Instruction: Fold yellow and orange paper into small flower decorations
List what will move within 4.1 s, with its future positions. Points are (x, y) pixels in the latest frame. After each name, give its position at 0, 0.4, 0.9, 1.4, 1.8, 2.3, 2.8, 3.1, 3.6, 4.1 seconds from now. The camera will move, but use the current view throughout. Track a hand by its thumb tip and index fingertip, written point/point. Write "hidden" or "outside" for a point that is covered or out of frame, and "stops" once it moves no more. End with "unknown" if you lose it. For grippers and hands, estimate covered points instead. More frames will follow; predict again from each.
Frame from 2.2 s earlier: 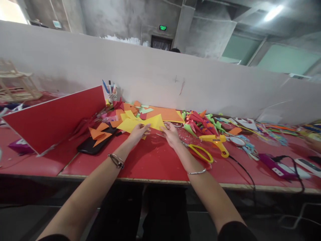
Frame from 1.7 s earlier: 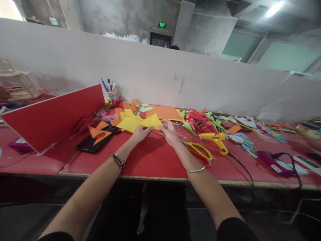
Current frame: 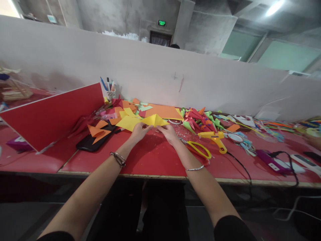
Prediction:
left hand: (154, 126)/(151, 130) (153, 127)/(152, 129) (153, 127)/(152, 129) (155, 129)/(151, 129) (155, 129)/(152, 128) (150, 123)/(150, 122) (153, 127)/(151, 126) (155, 131)/(152, 131) (154, 129)/(153, 127) (151, 124)/(146, 116)

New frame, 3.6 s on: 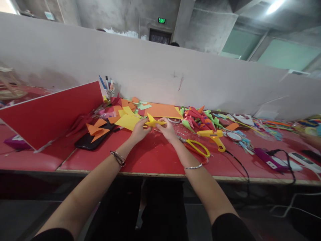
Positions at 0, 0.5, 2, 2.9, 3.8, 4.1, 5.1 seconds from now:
square yellow paper sheet: (128, 122) (128, 122) (128, 122) (137, 124) (143, 121) stops
bunch of orange paper scraps: (97, 130) (97, 130) (97, 130) (97, 130) (128, 118) (128, 118) (128, 130)
left hand: (153, 128)/(152, 125) (150, 122)/(145, 115) (153, 124)/(150, 130) (131, 120)/(130, 117) (141, 125)/(136, 116) (150, 124)/(147, 117) (153, 124)/(150, 129)

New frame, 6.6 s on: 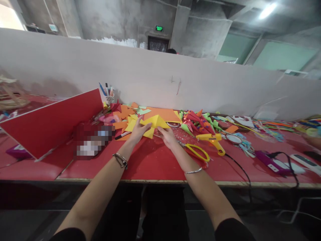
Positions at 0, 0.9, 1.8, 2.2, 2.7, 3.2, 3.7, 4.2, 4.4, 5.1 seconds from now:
folded yellow paper piece: (156, 122) (156, 123) (155, 125) (155, 123) (156, 123) (156, 123) (153, 127) stops
left hand: (151, 123)/(149, 118) (156, 128)/(152, 130) (157, 131)/(154, 130) (155, 130)/(153, 134) (155, 129)/(156, 130) (153, 127)/(160, 132) (157, 132)/(151, 139) (157, 130)/(154, 136) (156, 129)/(154, 135) (153, 127)/(151, 134)
right hand: (157, 127)/(158, 127) (156, 129)/(156, 129) (155, 130)/(157, 131) (156, 128)/(157, 127) (159, 127)/(160, 128) (160, 126)/(162, 128) (157, 128)/(158, 131) (156, 129)/(158, 128) (156, 128)/(156, 130) (154, 129)/(155, 135)

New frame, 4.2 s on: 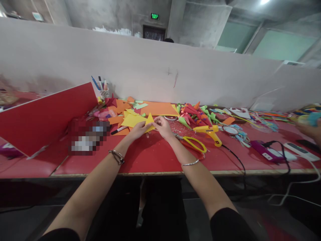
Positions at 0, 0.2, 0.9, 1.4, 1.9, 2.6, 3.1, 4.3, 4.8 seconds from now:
left hand: (153, 124)/(151, 130) (152, 123)/(150, 129) (149, 121)/(147, 128) (147, 118)/(147, 125) unknown
right hand: (152, 123)/(155, 122) (152, 122)/(152, 123) (150, 123)/(151, 129) (151, 123)/(149, 118) (152, 122)/(151, 123) (154, 121)/(153, 120) (154, 122)/(153, 119) (152, 125)/(149, 119) (151, 125)/(148, 122)

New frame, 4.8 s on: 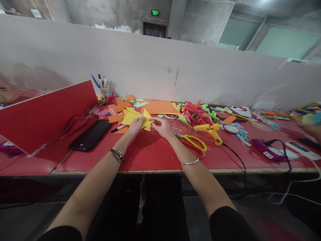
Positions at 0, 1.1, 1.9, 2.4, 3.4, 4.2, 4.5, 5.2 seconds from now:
folded yellow paper piece: (147, 120) (148, 119) (148, 124) (148, 122) (147, 123) (148, 122) (151, 125) (151, 125)
left hand: (146, 118)/(145, 123) (153, 122)/(149, 129) (149, 118)/(146, 128) (149, 119)/(144, 127) (149, 118)/(142, 123) (148, 121)/(145, 124) (149, 123)/(149, 127) (150, 120)/(150, 125)
right hand: (151, 124)/(147, 121) (153, 120)/(155, 119) (150, 122)/(151, 127) (150, 123)/(152, 128) (149, 124)/(151, 129) (149, 121)/(150, 126) (152, 118)/(152, 124) (152, 118)/(153, 128)

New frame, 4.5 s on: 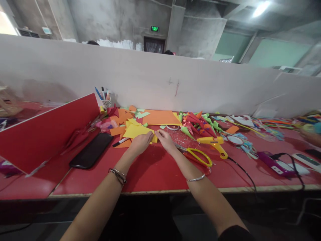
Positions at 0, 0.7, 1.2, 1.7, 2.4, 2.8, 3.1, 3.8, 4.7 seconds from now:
folded yellow paper piece: (154, 137) (154, 138) (146, 150) (149, 173) (171, 145) (179, 134) stops
square yellow paper sheet: (136, 131) (136, 131) (136, 131) (136, 131) (136, 131) (140, 128) (137, 128) (156, 153) (154, 159)
left hand: (153, 137)/(152, 140) (154, 134)/(153, 139) (149, 137)/(143, 145) (149, 157)/(138, 169) (129, 156)/(130, 157) (131, 158)/(133, 157) (129, 152)/(130, 143) (151, 181)/(155, 171) (146, 185)/(150, 163)
right hand: (156, 132)/(156, 137) (156, 132)/(157, 142) (147, 142)/(151, 152) (150, 164)/(162, 172) (163, 135)/(166, 133) (144, 138)/(144, 132) (151, 132)/(147, 132) (164, 170)/(159, 172) (162, 179)/(156, 175)

